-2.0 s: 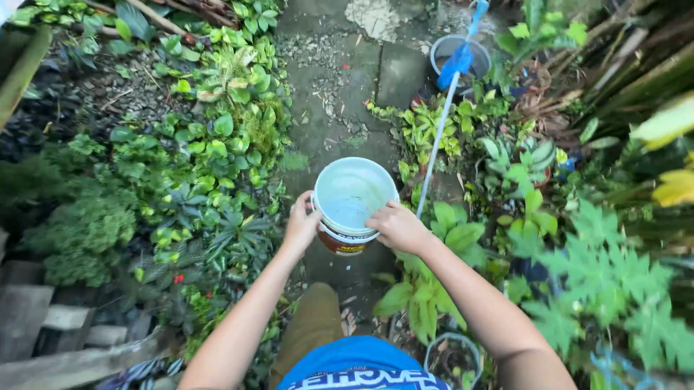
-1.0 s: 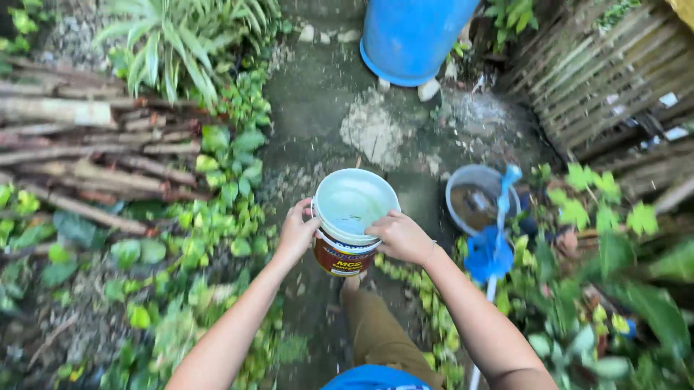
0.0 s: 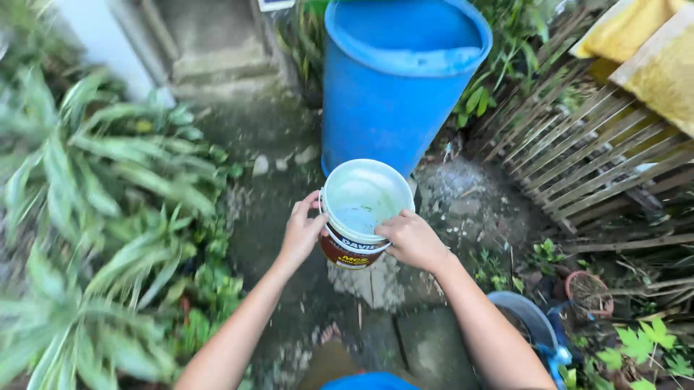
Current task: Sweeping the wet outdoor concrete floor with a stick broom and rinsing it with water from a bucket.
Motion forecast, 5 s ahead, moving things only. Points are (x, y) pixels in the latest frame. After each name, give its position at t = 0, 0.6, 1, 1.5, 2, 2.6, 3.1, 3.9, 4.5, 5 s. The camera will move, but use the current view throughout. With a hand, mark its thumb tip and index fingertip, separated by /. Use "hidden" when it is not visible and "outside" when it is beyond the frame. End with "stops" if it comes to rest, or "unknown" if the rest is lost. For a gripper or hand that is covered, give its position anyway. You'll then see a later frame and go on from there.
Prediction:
red and white paint bucket: (364, 211) (380, 44) outside (392, 49) (368, 101) (370, 114) (388, 105) (422, 42) outside (444, 137)
left hand: (326, 215)/(319, 192) (359, 30)/(359, 12) outside (396, 34)/(398, 26) (378, 93)/(380, 94) (384, 108)/(384, 108) (388, 84)/(382, 98) (431, 38)/(431, 41) outside (467, 131)/(479, 140)
right hand: (388, 247)/(381, 237) (395, 79)/(396, 66) outside (406, 41)/(407, 42) (382, 92)/(384, 95) (379, 114)/(384, 115) (383, 110)/(385, 109) (416, 37)/(417, 29) outside (399, 133)/(406, 127)

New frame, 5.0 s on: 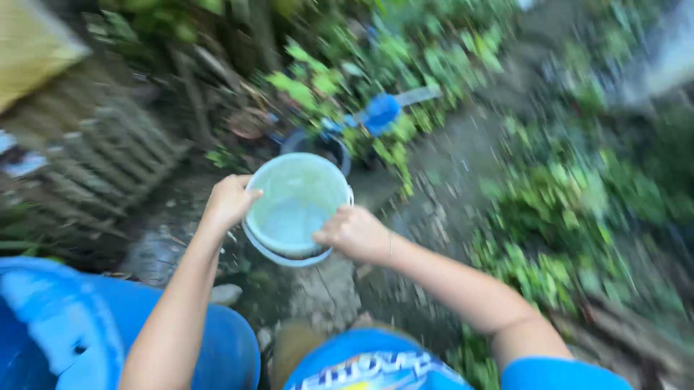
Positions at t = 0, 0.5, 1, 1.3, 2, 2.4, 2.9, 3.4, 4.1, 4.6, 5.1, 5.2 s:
red and white paint bucket: (297, 208) (430, 172) (499, 107) (529, 86) (571, 35) (585, 7) outside outside outside outside outside outside
left hand: (261, 196)/(262, 184) (401, 155)/(407, 146) (475, 94)/(483, 90) (506, 75)/(513, 72) (550, 28)/(556, 28) outside outside outside outside outside outside outside
right hand: (331, 246)/(325, 241) (446, 203)/(445, 197) (506, 128)/(507, 123) (538, 102)/(539, 97) (581, 46)/(580, 41) (594, 17)/(594, 12) (623, 5)/(621, 0) outside outside outside outside outside

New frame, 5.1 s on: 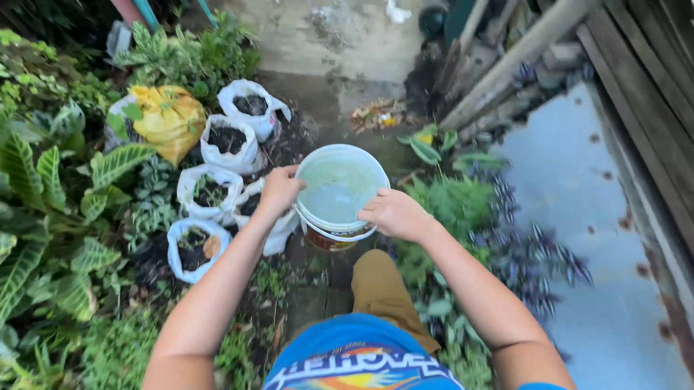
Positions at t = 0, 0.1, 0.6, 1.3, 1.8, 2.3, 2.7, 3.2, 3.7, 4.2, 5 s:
red and white paint bucket: (340, 195) (342, 166) (347, 53) outside outside outside outside outside outside outside outside
left hand: (304, 184)/(308, 168) (305, 159)/(307, 145) (322, 59)/(321, 50) outside outside outside outside outside outside outside outside
right hand: (372, 228)/(369, 222) (372, 190)/(368, 185) (371, 61)/(370, 57) outside outside outside outside outside outside outside outside

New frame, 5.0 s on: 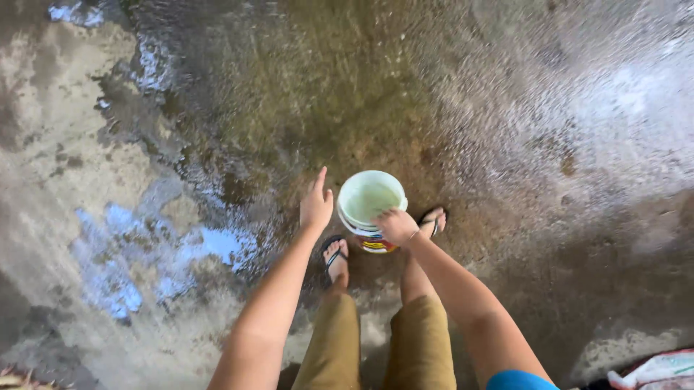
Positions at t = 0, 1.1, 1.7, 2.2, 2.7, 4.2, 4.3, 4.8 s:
red and white paint bucket: (372, 210) (519, 79) (534, 21) outside (586, 26) outside outside (344, 219)
left hand: (329, 190)/(322, 166) (449, 27)/(439, 5) outside outside outside (408, 376)/(388, 385) (408, 378)/(388, 386) (364, 289)/(343, 294)
right hand: (385, 231)/(377, 222) (518, 99)/(516, 85) (519, 3)/(518, 1) outside (562, 34)/(555, 28) (464, 378)/(456, 377) (458, 381)/(450, 379) (319, 199)/(314, 199)

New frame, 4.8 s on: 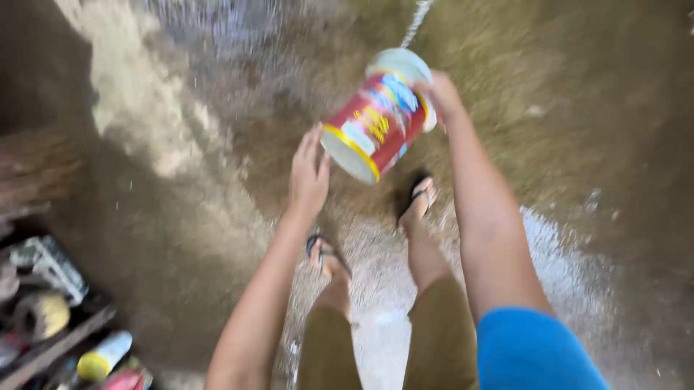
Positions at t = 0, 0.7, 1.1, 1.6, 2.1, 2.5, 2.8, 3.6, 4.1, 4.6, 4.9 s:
red and white paint bucket: (380, 119) (522, 159) (590, 84) outside outside outside hidden hidden hidden hidden hidden
left hand: (323, 150)/(315, 121) (511, 102)/(515, 82) (525, 43)/(513, 44) outside outside outside unknown
right hand: (412, 85)/(406, 79) (563, 128)/(553, 127) (593, 85)/(595, 75) outside outside outside unknown

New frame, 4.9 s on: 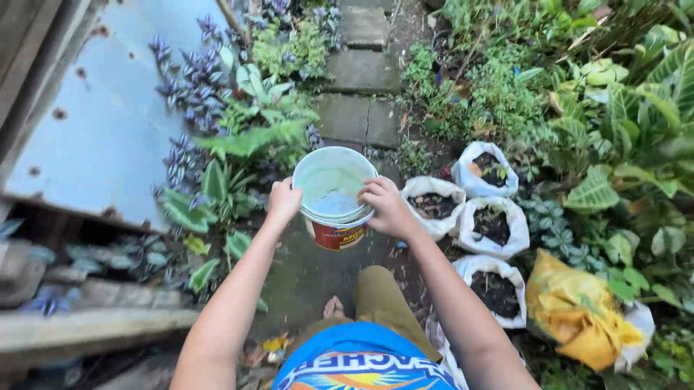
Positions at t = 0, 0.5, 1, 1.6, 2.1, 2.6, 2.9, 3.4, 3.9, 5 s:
red and white paint bucket: (335, 196) (357, 42) outside outside outside outside outside outside outside outside
left hand: (298, 189)/(297, 183) (325, 52)/(320, 43) outside outside outside outside outside outside outside outside
right hand: (365, 218)/(362, 205) (375, 55)/(370, 45) outside outside outside outside outside outside outside outside

